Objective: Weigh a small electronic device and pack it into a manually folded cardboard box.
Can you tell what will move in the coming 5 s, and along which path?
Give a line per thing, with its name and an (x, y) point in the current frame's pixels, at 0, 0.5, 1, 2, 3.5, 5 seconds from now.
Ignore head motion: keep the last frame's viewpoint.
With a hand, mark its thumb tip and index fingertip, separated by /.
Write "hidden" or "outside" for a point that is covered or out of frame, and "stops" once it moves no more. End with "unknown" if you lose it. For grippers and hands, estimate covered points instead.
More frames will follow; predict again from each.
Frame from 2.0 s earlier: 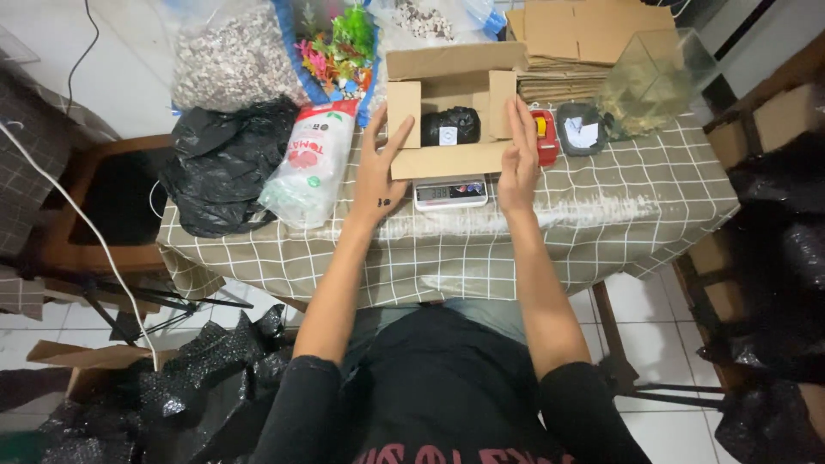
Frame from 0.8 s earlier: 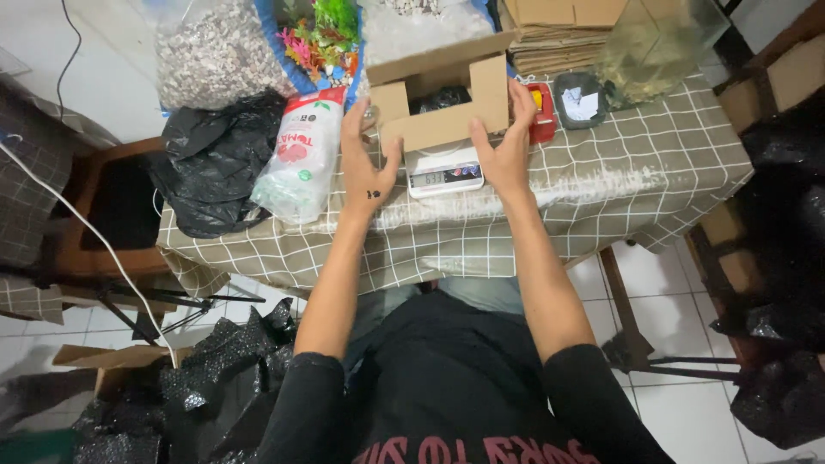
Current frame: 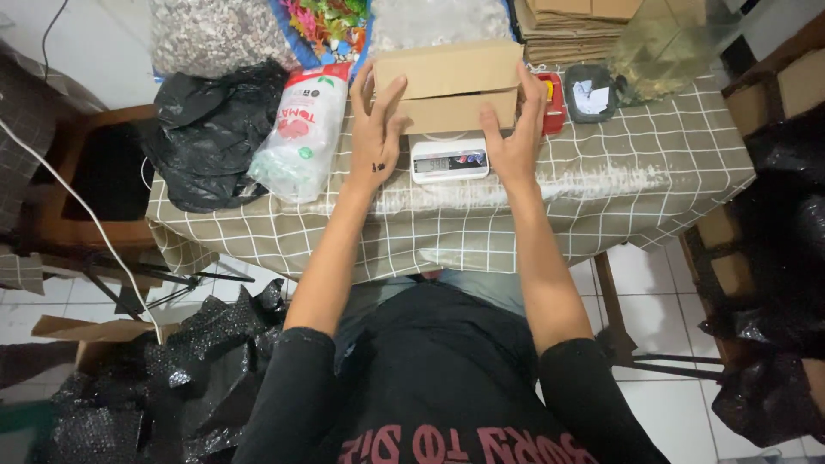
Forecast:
brown cardboard box: (446, 89) (440, 88) (439, 82) (439, 70) stops
left hand: (398, 107)/(404, 80) (404, 107)/(394, 74) (419, 115)/(391, 68) (539, 139)/(569, 89) (539, 132)/(555, 81) (541, 132)/(560, 86)
right hand: (486, 105)/(522, 67) (486, 103)/(503, 77) (488, 103)/(492, 73) (576, 96)/(573, 89) (568, 104)/(581, 81) (557, 121)/(585, 101)

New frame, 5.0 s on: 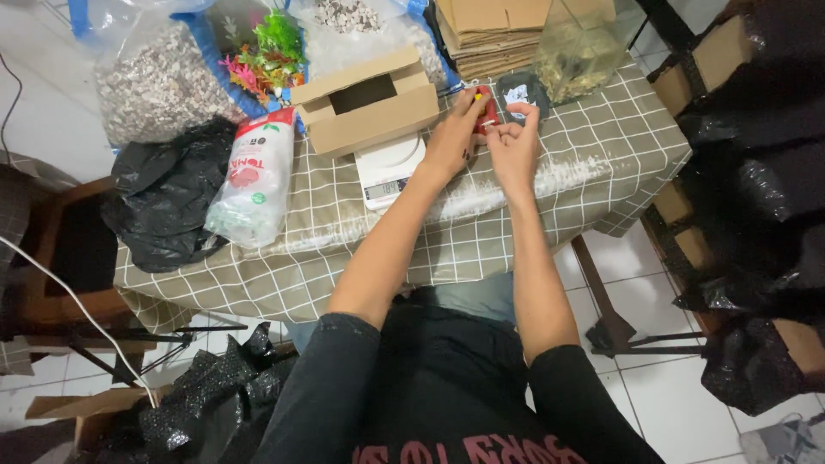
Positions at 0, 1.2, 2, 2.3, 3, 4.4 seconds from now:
strip of clear tape: (490, 124) (363, 146) (353, 154) (352, 151) (355, 151) (369, 108)
left hand: (482, 141)/(489, 97) (351, 154)/(358, 149) (351, 156)/(353, 155) (338, 155)/(343, 154) (345, 160)/(347, 145) (361, 86)/(356, 79)
right hand: (491, 130)/(511, 108) (380, 154)/(371, 138) (362, 151)/(365, 126) (366, 148)/(360, 146) (362, 147)/(362, 155) (372, 116)/(382, 124)

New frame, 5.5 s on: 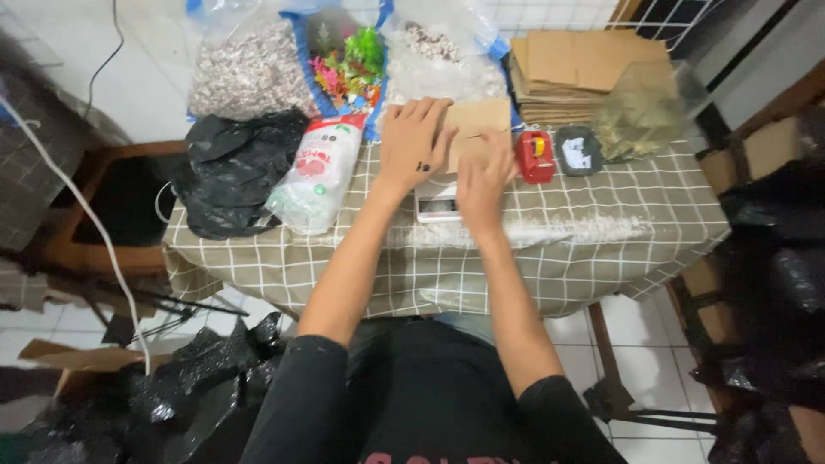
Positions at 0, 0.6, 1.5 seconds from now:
left hand: (457, 126)/(454, 103) (444, 119)/(445, 98) (400, 153)/(374, 129)
right hand: (468, 156)/(472, 165) (443, 166)/(461, 129) (478, 162)/(518, 132)

